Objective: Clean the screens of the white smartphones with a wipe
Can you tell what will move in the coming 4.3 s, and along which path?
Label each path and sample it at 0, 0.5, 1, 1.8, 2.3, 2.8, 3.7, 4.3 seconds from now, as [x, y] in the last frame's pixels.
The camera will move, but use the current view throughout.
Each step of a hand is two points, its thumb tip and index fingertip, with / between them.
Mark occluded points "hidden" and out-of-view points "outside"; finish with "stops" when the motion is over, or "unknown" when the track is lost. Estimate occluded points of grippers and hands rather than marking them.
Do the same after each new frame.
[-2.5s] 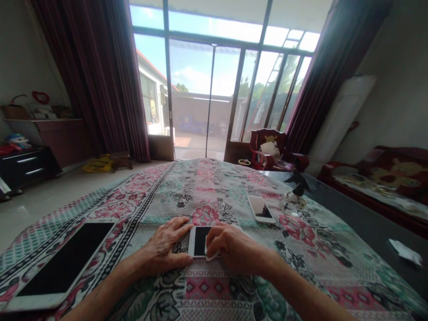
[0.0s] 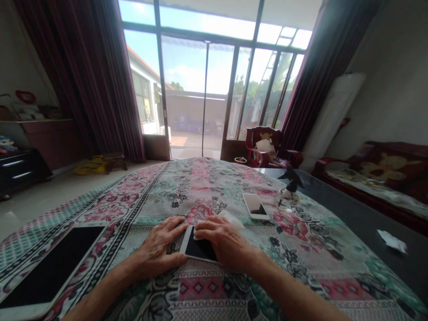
white smartphone with black screen: [209, 245] [211, 246] [207, 243] [210, 242] [210, 245] [207, 242] [209, 235] [215, 233]
white wipe: [229, 222] [265, 225] [237, 243] [239, 244] [274, 255] [244, 245] [249, 249] [242, 248]
right hand: [207, 239]/[194, 242] [246, 236]/[237, 242] [202, 251]/[192, 250] [208, 254]/[194, 255] [247, 250]/[229, 248] [206, 248]/[198, 245] [220, 232]/[213, 221] [209, 238]/[204, 232]

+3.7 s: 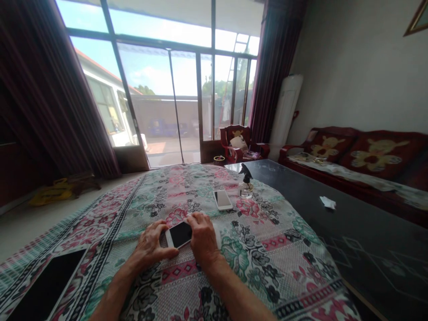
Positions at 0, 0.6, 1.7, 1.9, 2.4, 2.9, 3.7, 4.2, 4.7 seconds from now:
white wipe: [215, 234] [210, 234] [222, 230] [225, 229] [207, 234] [207, 234] [212, 239] [224, 235] [211, 247]
right hand: [191, 226]/[186, 220] [184, 234]/[180, 230] [200, 223]/[195, 215] [204, 222]/[199, 214] [178, 239]/[173, 230] [180, 240]/[174, 230] [186, 238]/[182, 228] [200, 228]/[194, 222] [180, 248]/[177, 239]

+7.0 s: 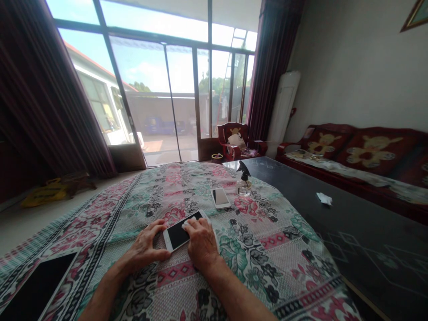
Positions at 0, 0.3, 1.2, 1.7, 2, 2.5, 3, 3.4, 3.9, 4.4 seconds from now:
white wipe: [214, 237] [224, 230] [216, 226] [205, 235] [200, 237] [202, 238] [208, 244] [213, 245] [215, 244] [234, 233]
right hand: [189, 233]/[182, 227] [204, 220]/[198, 213] [194, 221]/[188, 217] [176, 232]/[171, 228] [164, 245]/[163, 235] [168, 247]/[162, 246] [174, 257]/[166, 254] [178, 254]/[174, 258] [183, 251]/[178, 250] [210, 225]/[203, 222]

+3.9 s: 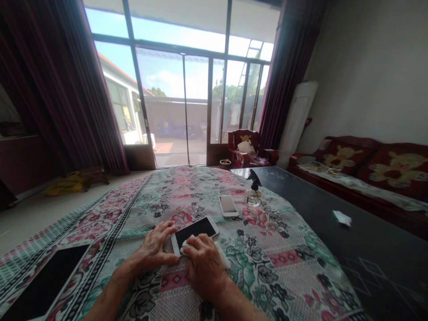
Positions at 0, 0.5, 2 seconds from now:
white wipe: [221, 254] [241, 245] [234, 242]
left hand: [172, 258]/[176, 231] [172, 257]/[177, 231] [163, 257]/[172, 231]
right hand: [188, 257]/[183, 256] [216, 233]/[210, 229] [210, 237]/[201, 232]

